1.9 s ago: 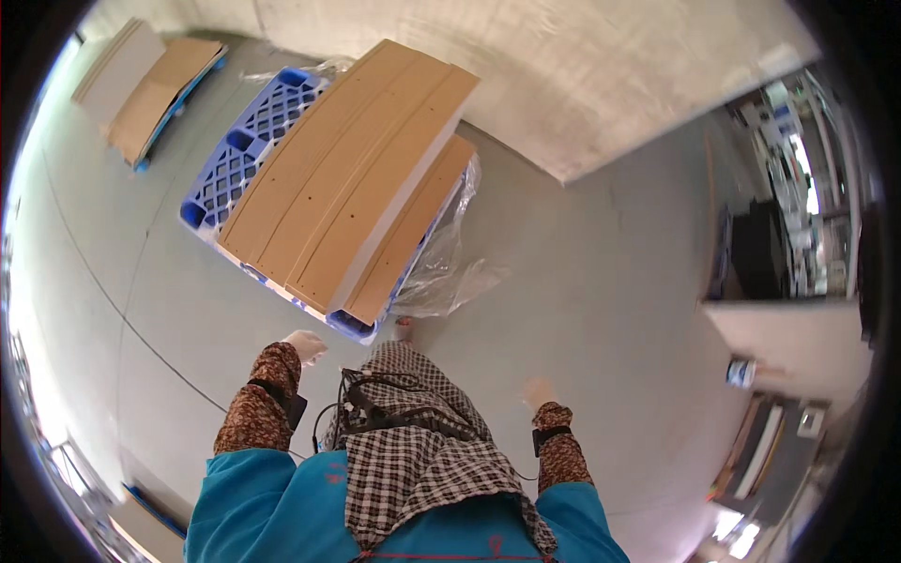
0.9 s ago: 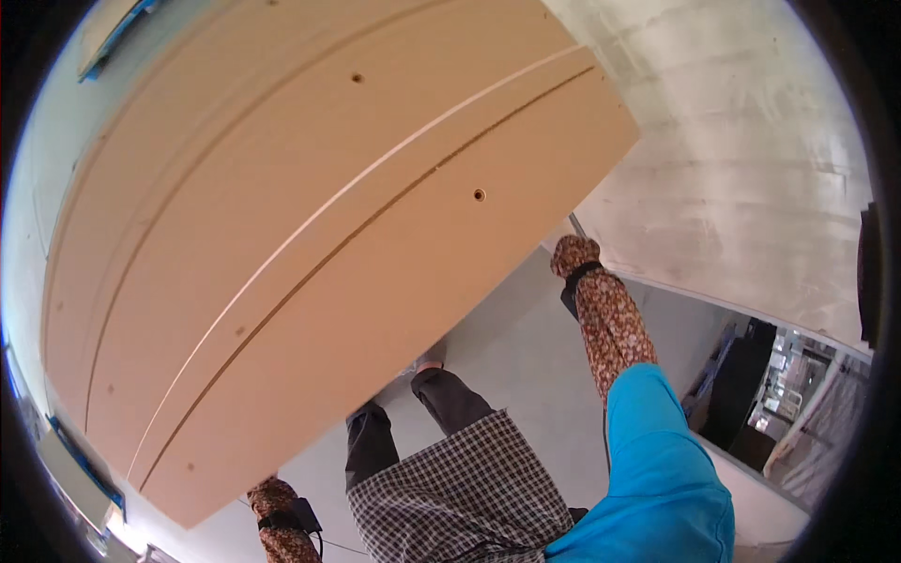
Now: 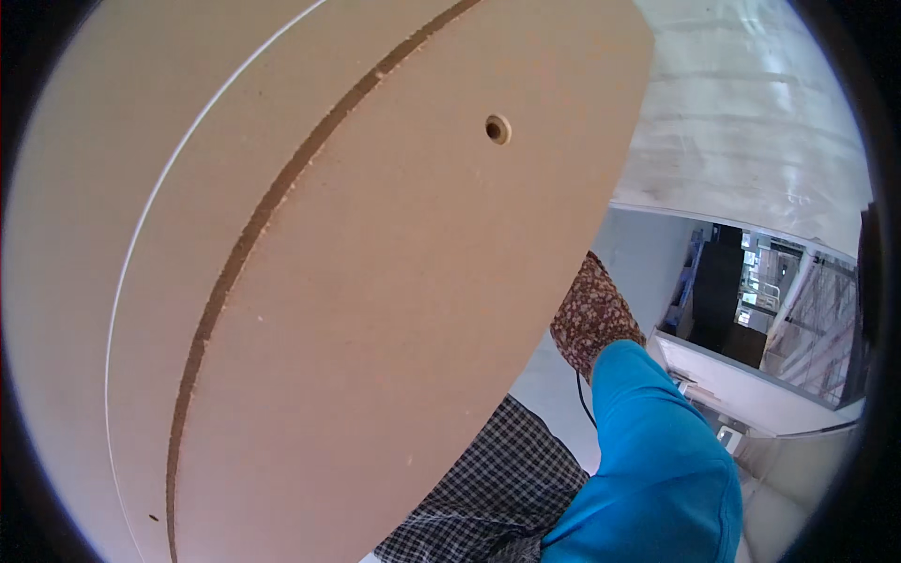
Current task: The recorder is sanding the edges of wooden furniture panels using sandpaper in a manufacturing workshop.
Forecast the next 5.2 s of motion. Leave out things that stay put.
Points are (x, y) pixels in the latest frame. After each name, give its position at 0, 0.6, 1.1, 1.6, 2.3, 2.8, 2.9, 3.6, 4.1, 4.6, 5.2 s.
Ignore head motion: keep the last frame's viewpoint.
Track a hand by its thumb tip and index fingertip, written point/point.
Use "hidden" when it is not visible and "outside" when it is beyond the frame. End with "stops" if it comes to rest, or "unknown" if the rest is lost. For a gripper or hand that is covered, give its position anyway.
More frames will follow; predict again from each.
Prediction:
stack of long wooden panels with white edges: hidden hidden hidden hidden (442, 521) outside outside outside hidden hidden hidden
left hand: (231, 441)/(247, 438) (225, 424)/(244, 420) (225, 424)/(244, 420) (222, 435)/(243, 430) outside outside outside outside outside outside unknown
right hand: (487, 203)/(501, 187) (490, 212)/(497, 197) (467, 178)/(450, 191) (477, 220)/(465, 228) (530, 281)/(513, 299) (512, 357)/(481, 380) (507, 364)/(478, 392) (225, 550)/(239, 537) unknown

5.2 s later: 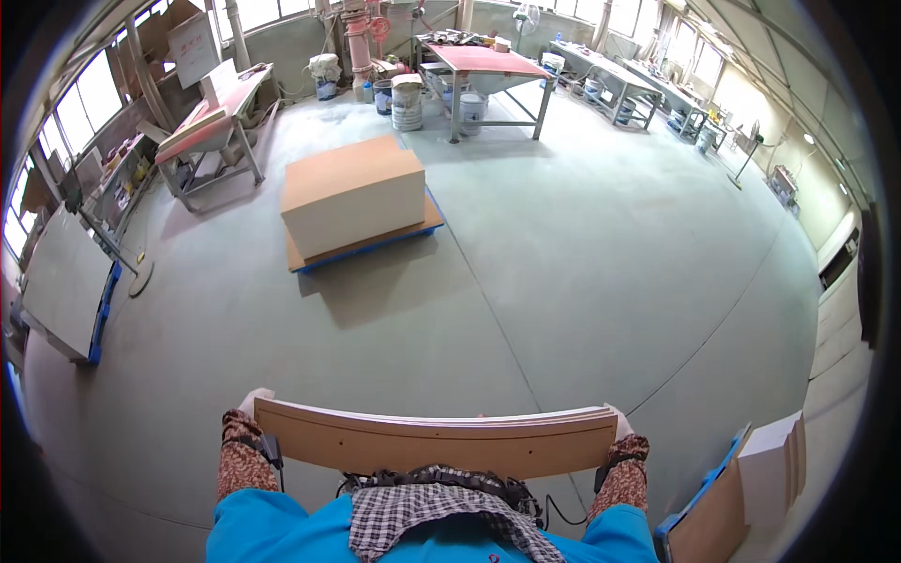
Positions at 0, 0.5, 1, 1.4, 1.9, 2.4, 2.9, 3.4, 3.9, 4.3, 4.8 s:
stack of long wooden panels with white edges: (436, 442) (461, 354) (482, 259) (476, 209) (455, 165) (445, 126) (450, 103) (450, 92) (459, 81) stops
left hand: (267, 388)/(271, 398) (284, 356)/(296, 365) (338, 255)/(345, 265) (344, 235)/(352, 242) (344, 192)/(355, 201) (353, 124)/(362, 135) (369, 98)/(382, 107) (398, 76)/(399, 82) (419, 69)/(417, 76) (415, 74)/(416, 78) (436, 66)/(435, 64)
right hand: (605, 401)/(591, 407) (587, 292)/(576, 297) (593, 227)/(583, 232) (554, 168)/(547, 174) (515, 133)/(510, 139) (516, 117)/(509, 120) (525, 103)/(519, 106) (529, 104)/(519, 108) (529, 87)/(523, 97) stops

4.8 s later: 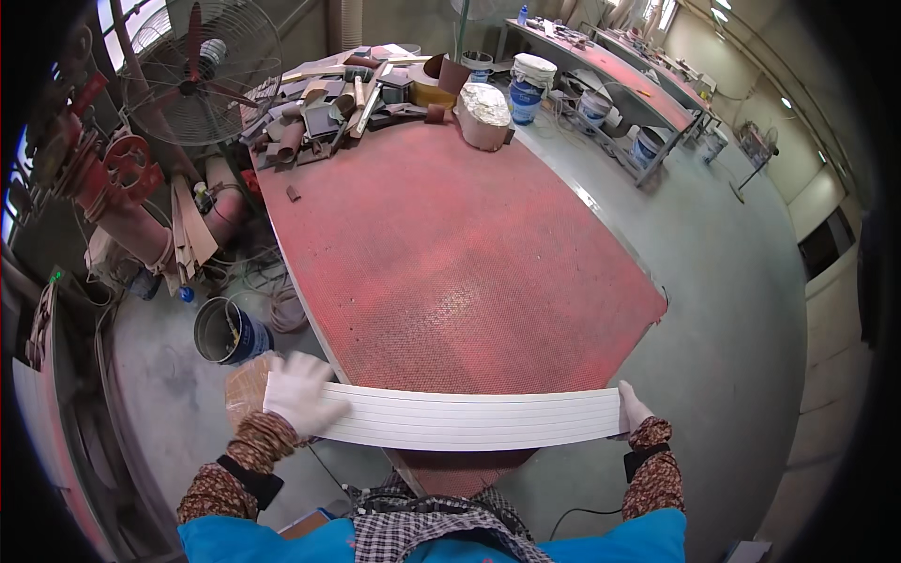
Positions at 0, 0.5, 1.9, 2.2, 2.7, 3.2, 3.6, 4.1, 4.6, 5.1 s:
stack of long wooden panels with white edges: (445, 419) (450, 424) (444, 376) (429, 373) (418, 368) (379, 296) (328, 198) (313, 158) (321, 164) (339, 154)
left hand: (344, 412)/(325, 371) (385, 440)/(400, 385) (312, 341)/(281, 318) (322, 338)/(335, 338) (317, 347)/(333, 346) (257, 313)/(273, 315) (228, 266)/(243, 270) (227, 232)/(240, 239) (241, 201)/(240, 193) (303, 196)/(311, 192)
right hand: (622, 380)/(606, 400) (519, 441)/(521, 384) (541, 389)/(588, 372) (551, 391)/(559, 394) (545, 387)/(550, 382) (468, 310)/(487, 308) (404, 209)/(422, 209) (384, 163)/(400, 166) (391, 173)/(389, 185) (386, 263)/(403, 273)

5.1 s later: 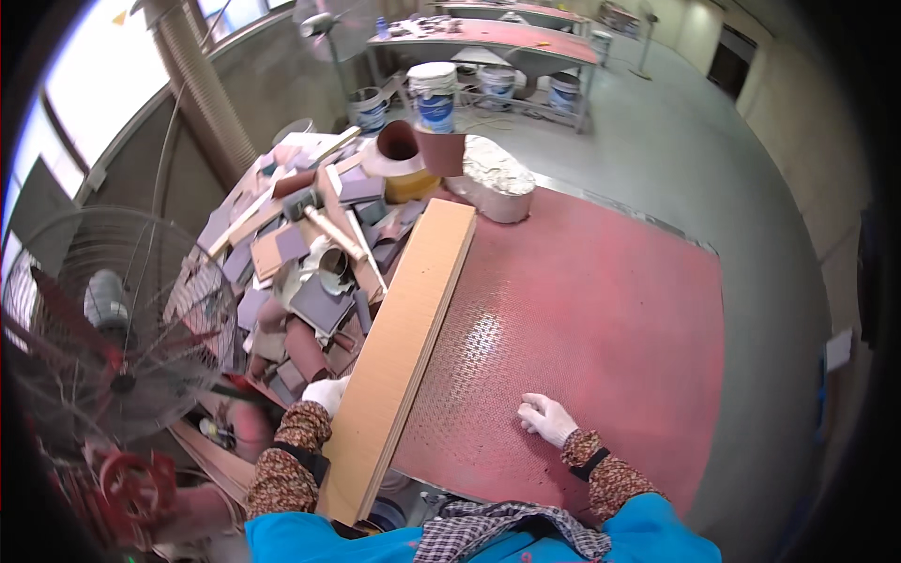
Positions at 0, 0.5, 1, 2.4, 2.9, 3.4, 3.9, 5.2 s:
small reddish-brown sandpaper piece: (387, 412) (424, 425) (467, 436) hidden hidden hidden hidden hidden
left hand: (355, 395)/(354, 380) (330, 404)/(320, 403) (465, 443)/(452, 439) (546, 401)/(543, 402) (656, 426)/(652, 420) (672, 423)/(667, 418) (723, 426)/(717, 425) (780, 459)/(778, 457)
right hand: (520, 409)/(526, 398) (518, 407)/(521, 397) (516, 405)/(515, 397) (633, 517)/(630, 509) (662, 547)/(656, 545) (672, 542)/(661, 549) (672, 546)/(661, 554) (725, 548)/(718, 551)

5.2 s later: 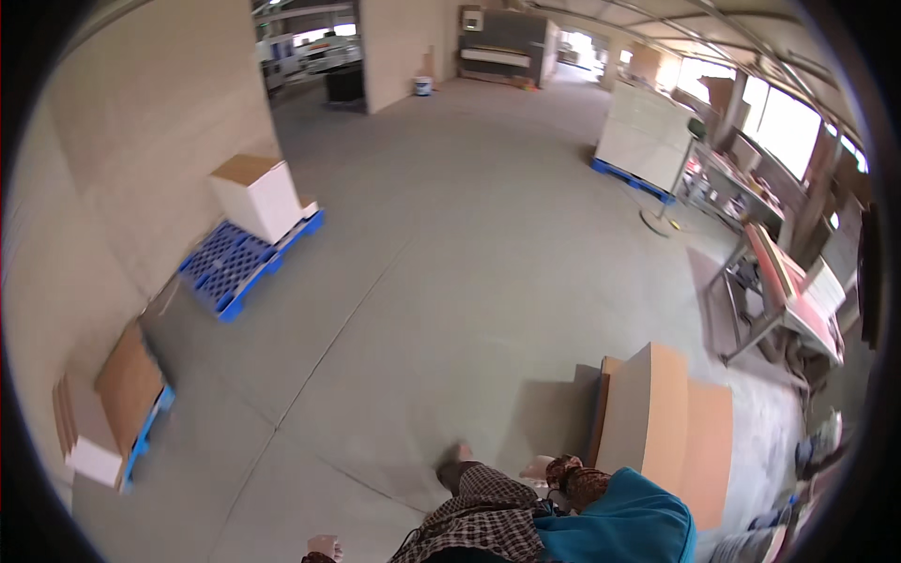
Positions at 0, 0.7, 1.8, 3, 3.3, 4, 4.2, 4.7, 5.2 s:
stack of long wooden panels with white edges: (307, 210) (307, 210) (307, 210) (307, 210) (307, 210) (291, 199) (289, 191) (303, 189) (309, 193)
left hand: (336, 539)/(339, 544) (332, 443)/(329, 449) (328, 273)/(327, 277) (324, 198)/(327, 210) (329, 204)/(333, 216) (339, 235)/(333, 241) (332, 235)/(332, 240) (329, 206)/(329, 214) (321, 188)/(329, 198)
right hand: (519, 482)/(524, 479) (466, 335)/(477, 341) (443, 219)/(449, 222) (384, 156)/(391, 156) (361, 156)/(369, 160) (367, 160)/(358, 165) (366, 159)/(357, 164) (319, 185)/(326, 191) (288, 194)/(292, 204)

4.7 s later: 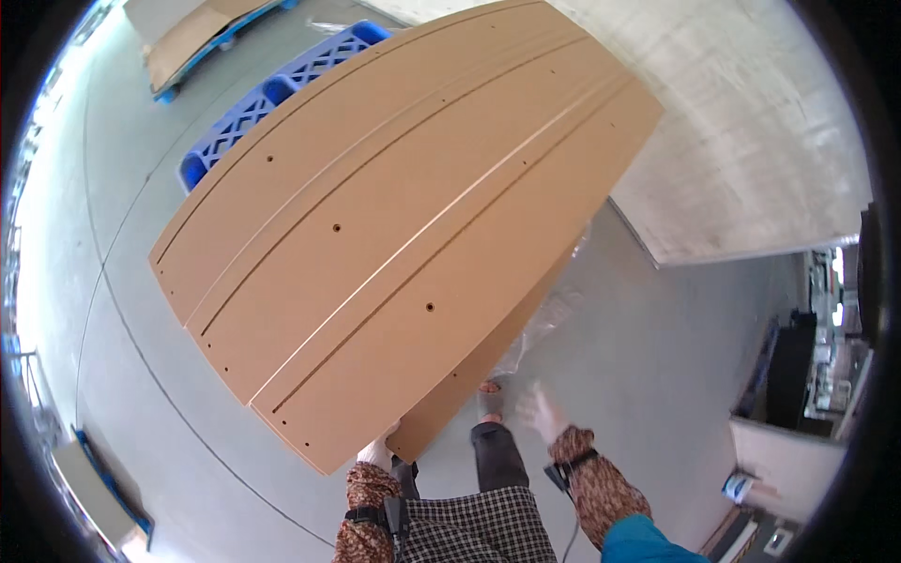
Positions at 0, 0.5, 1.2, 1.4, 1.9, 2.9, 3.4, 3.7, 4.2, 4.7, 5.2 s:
stack of long wooden panels with white edges: (481, 366) (495, 362) (440, 518) (397, 557) outside (65, 470) (58, 414) (44, 405) hidden hidden hidden
left hand: (395, 427)/(388, 414) (433, 438)/(412, 436) outside outside outside unknown
right hand: (536, 383)/(526, 386) (554, 273)/(533, 276) (490, 409)/(470, 419) (438, 456)/(424, 463) (224, 543)/(229, 539) unknown

